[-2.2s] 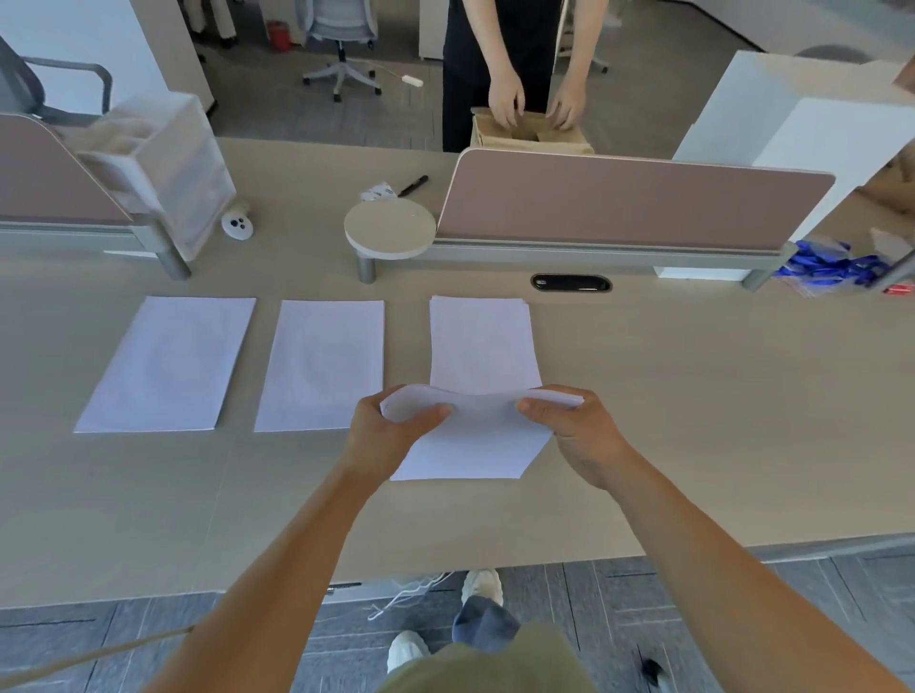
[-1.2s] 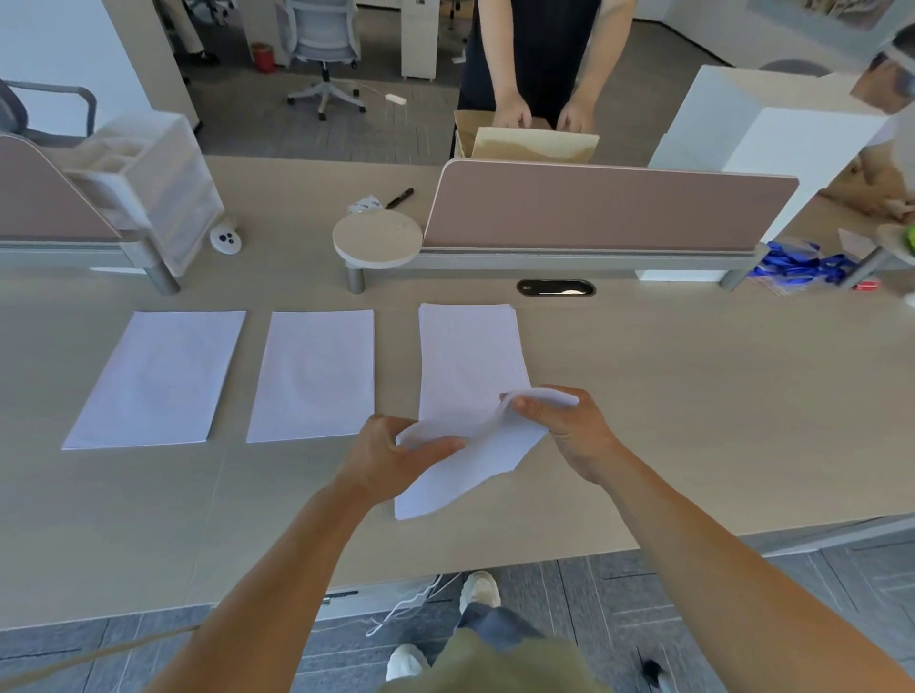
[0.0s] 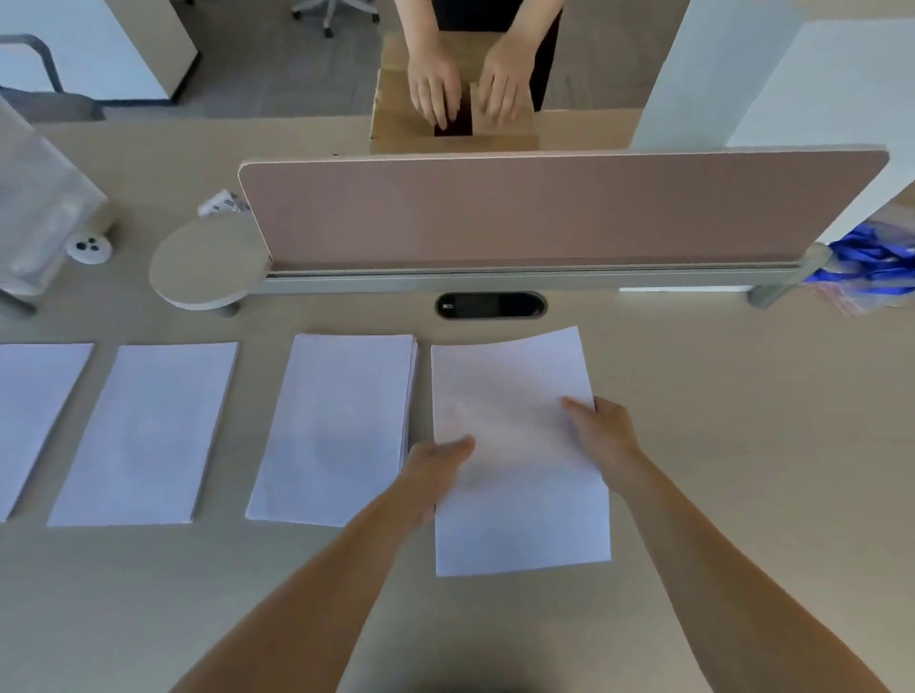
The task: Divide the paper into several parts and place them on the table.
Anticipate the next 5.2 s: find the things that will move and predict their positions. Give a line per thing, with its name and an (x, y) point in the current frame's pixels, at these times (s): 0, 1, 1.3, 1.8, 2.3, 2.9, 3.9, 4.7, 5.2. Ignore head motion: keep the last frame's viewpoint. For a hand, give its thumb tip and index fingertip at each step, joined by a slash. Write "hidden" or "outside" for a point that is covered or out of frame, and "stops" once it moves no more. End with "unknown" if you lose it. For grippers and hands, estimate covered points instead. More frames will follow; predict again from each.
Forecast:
stack of white paper: (518, 454) (511, 408) (509, 407) (509, 404) (489, 398) stops
stack of white paper: hidden hidden hidden hidden hidden (317, 426) (319, 425) (273, 391) (329, 428)
left hand: (477, 439)/(474, 456) (467, 390)/(456, 400) (467, 394)/(447, 400) (468, 408)/(443, 416) (340, 418)/(331, 420) (259, 427)/(259, 441) (255, 435)/(262, 431) (200, 379)/(226, 375) (213, 426)/(256, 429)
right hand: (564, 400)/(563, 418) (557, 380)/(565, 391) (582, 389)/(587, 390) (561, 408)/(580, 409) (483, 389)/(491, 377) (367, 431)/(373, 438) (354, 418)/(389, 416) (335, 402)/(314, 381) (366, 456)/(379, 429)

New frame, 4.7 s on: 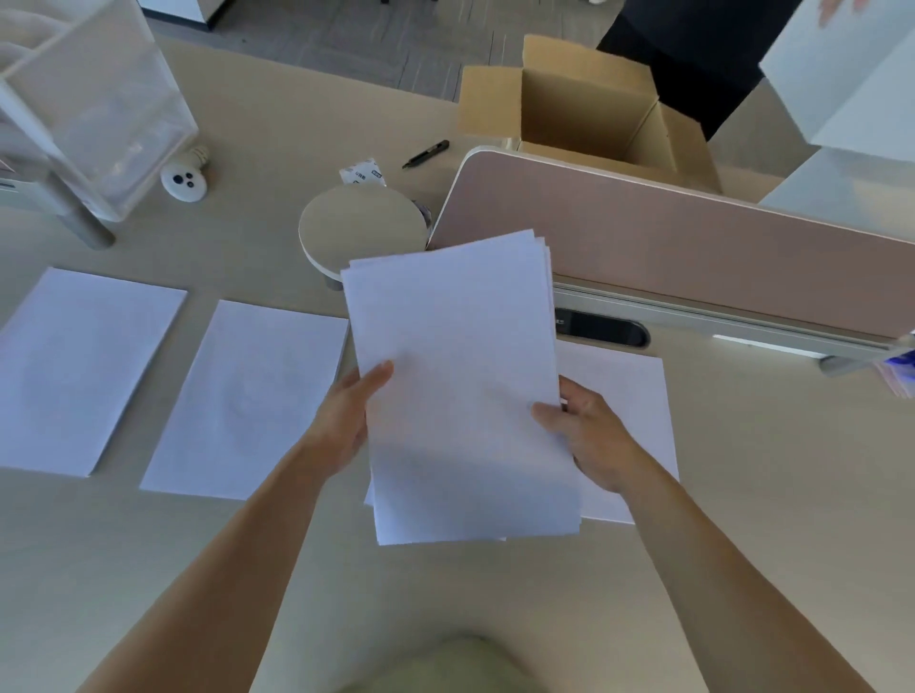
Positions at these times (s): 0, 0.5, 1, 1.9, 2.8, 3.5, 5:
stack of white paper: (463, 390) (625, 449) (606, 558) (583, 558) (624, 611) (630, 598) outside
left hand: (394, 365)/(399, 363) (540, 437)/(527, 438) (575, 519)/(582, 523) (563, 511)/(537, 549) (610, 577)/(623, 578) (629, 552)/(591, 561) outside
right hand: (531, 412)/(516, 388) (657, 484)/(665, 459) (671, 574)/(669, 525) (667, 539)/(657, 541) (701, 608)/(693, 592) (715, 600)/(704, 585) outside

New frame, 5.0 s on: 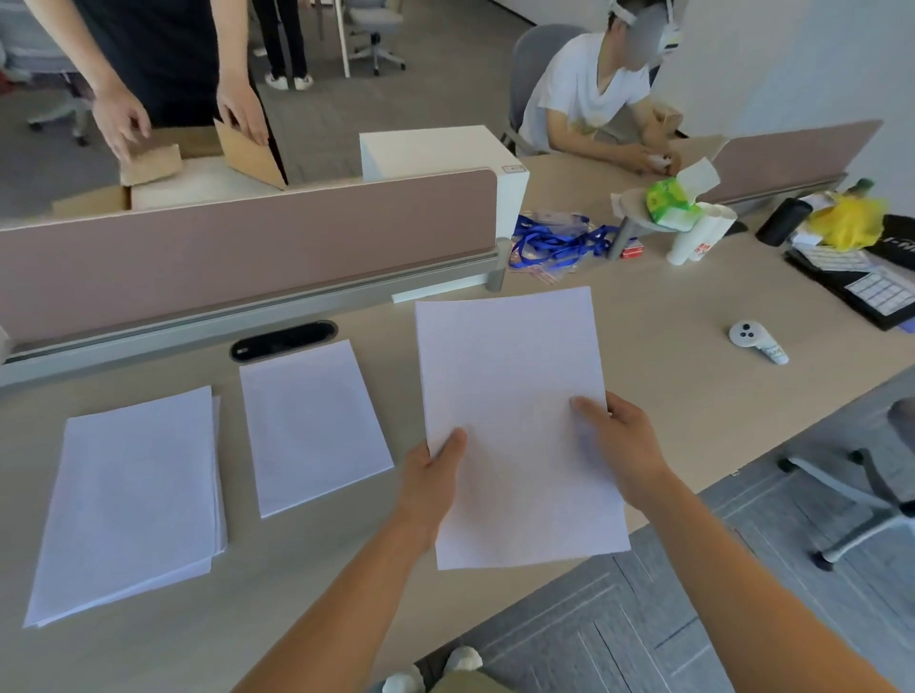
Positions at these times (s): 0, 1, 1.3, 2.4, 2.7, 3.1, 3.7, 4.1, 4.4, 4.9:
stack of white paper: (519, 429) (559, 359) (556, 356) (554, 356) (556, 352) (552, 344) stops
left hand: (463, 428)/(467, 433) (544, 344)/(539, 344) (546, 337)/(542, 344) (545, 358)/(527, 370) (560, 356)/(552, 370) (531, 348)/(527, 352) (264, 488)/(272, 487) (156, 601)/(160, 603) (112, 594)/(117, 604) (62, 546)/(41, 540)
right hand: (576, 402)/(573, 420) (609, 325)/(604, 332) (599, 321)/(594, 322) (601, 335)/(598, 340) (599, 330)/(597, 338) (581, 316)/(583, 324) (368, 423)/(371, 431) (258, 471)/(261, 477) (221, 471)/(227, 477) (197, 484)/(197, 481)

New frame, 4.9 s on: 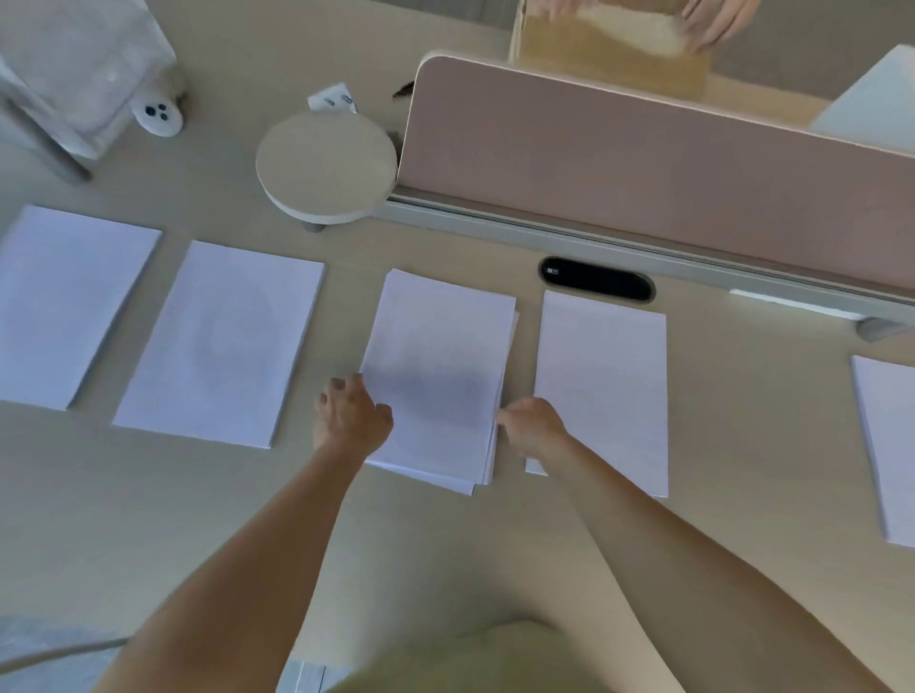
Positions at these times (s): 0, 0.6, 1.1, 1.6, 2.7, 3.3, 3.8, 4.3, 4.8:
stack of white paper: (436, 376) (435, 373) (433, 373) (504, 346) (546, 355) (691, 544) (747, 631) (749, 657) outside
left hand: (378, 406)/(357, 384) (377, 382)/(362, 378) (383, 386)/(356, 367) (377, 359)/(366, 386) (490, 310)/(496, 320) (655, 539)/(652, 513) (705, 620)/(712, 615) (750, 684)/(712, 637) outside
right hand: (501, 419)/(514, 427) (485, 400)/(487, 408) (480, 400)/(466, 392) (556, 379)/(544, 357) (598, 414)/(584, 381) (733, 552)/(744, 528) (801, 638)/(819, 617) (800, 674)/(801, 656) outside

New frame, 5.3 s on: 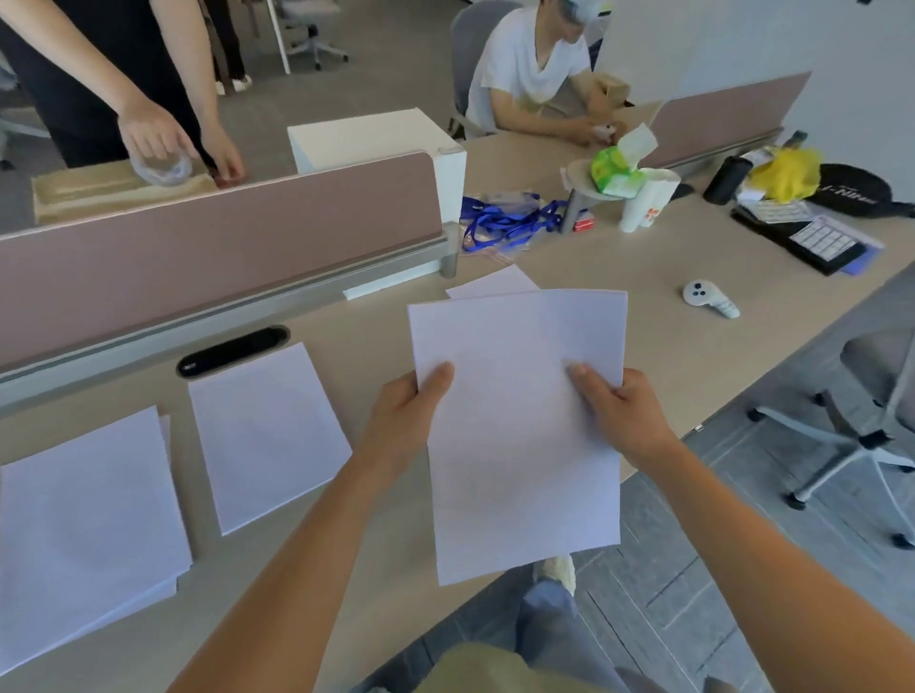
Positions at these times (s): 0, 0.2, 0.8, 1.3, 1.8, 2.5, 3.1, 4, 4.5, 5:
stack of white paper: (522, 429) (596, 366) (663, 319) (659, 286) (630, 275) (607, 278) (604, 280) (607, 275) (591, 272) (591, 272)
left hand: (448, 365)/(465, 382) (549, 334)/(548, 353) (620, 291)/(611, 313) (620, 299)/(630, 300) (608, 278)/(605, 282) (585, 292)/(598, 292) (595, 287)/(594, 287) (594, 280)/(592, 281) (536, 309)/(540, 313) (418, 527)/(424, 526)
right hand: (571, 363)/(563, 391) (632, 314)/(626, 331) (691, 288)/(686, 298) (679, 254)/(680, 266) (644, 253)/(638, 259) (620, 265)/(618, 272) (623, 275)/(624, 272) (626, 267)/(623, 268) (588, 270)/(591, 277) (467, 394)/(463, 397)

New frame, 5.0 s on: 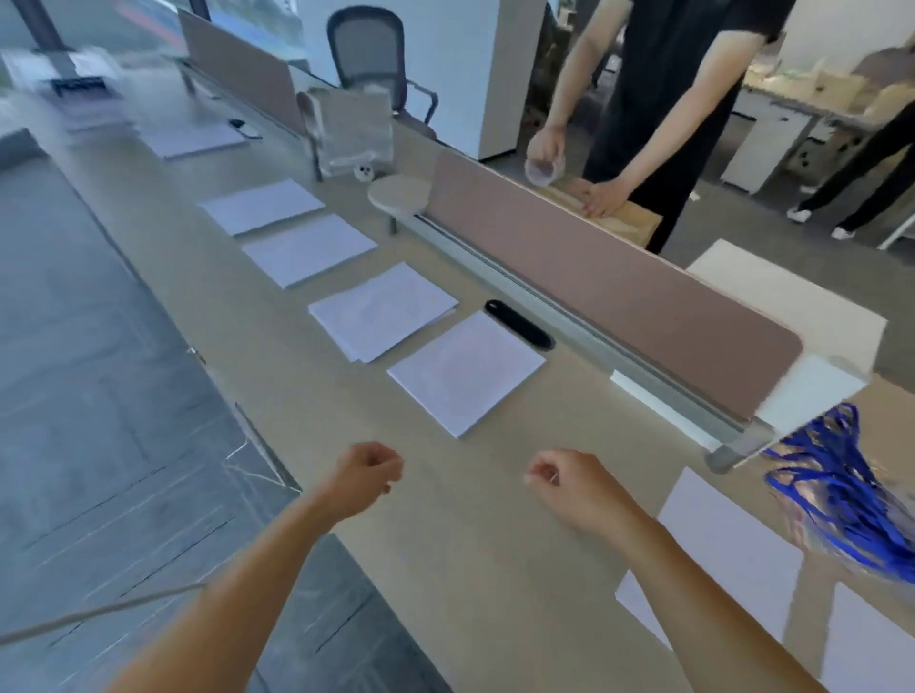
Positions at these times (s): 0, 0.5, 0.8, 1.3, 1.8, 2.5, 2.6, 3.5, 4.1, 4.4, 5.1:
stack of white paper: (382, 310) (382, 310) (382, 310) (382, 310) (384, 308) (381, 319) (385, 317) (456, 370) outside outside outside
left hand: (397, 464)/(401, 472) (286, 389)/(292, 394) (278, 342)/(280, 348) (336, 297)/(341, 301) (343, 290)/(343, 285) (360, 290)/(347, 303) (360, 288)/(351, 302) (411, 336)/(409, 348) outside outside outside
right hand: (529, 475)/(529, 477) (391, 378)/(392, 386) (381, 334)/(380, 342) (401, 310)/(402, 320) (400, 314)/(404, 315) (391, 317)/(392, 338) (392, 318)/(393, 335) (444, 406)/(441, 406) outside outside outside

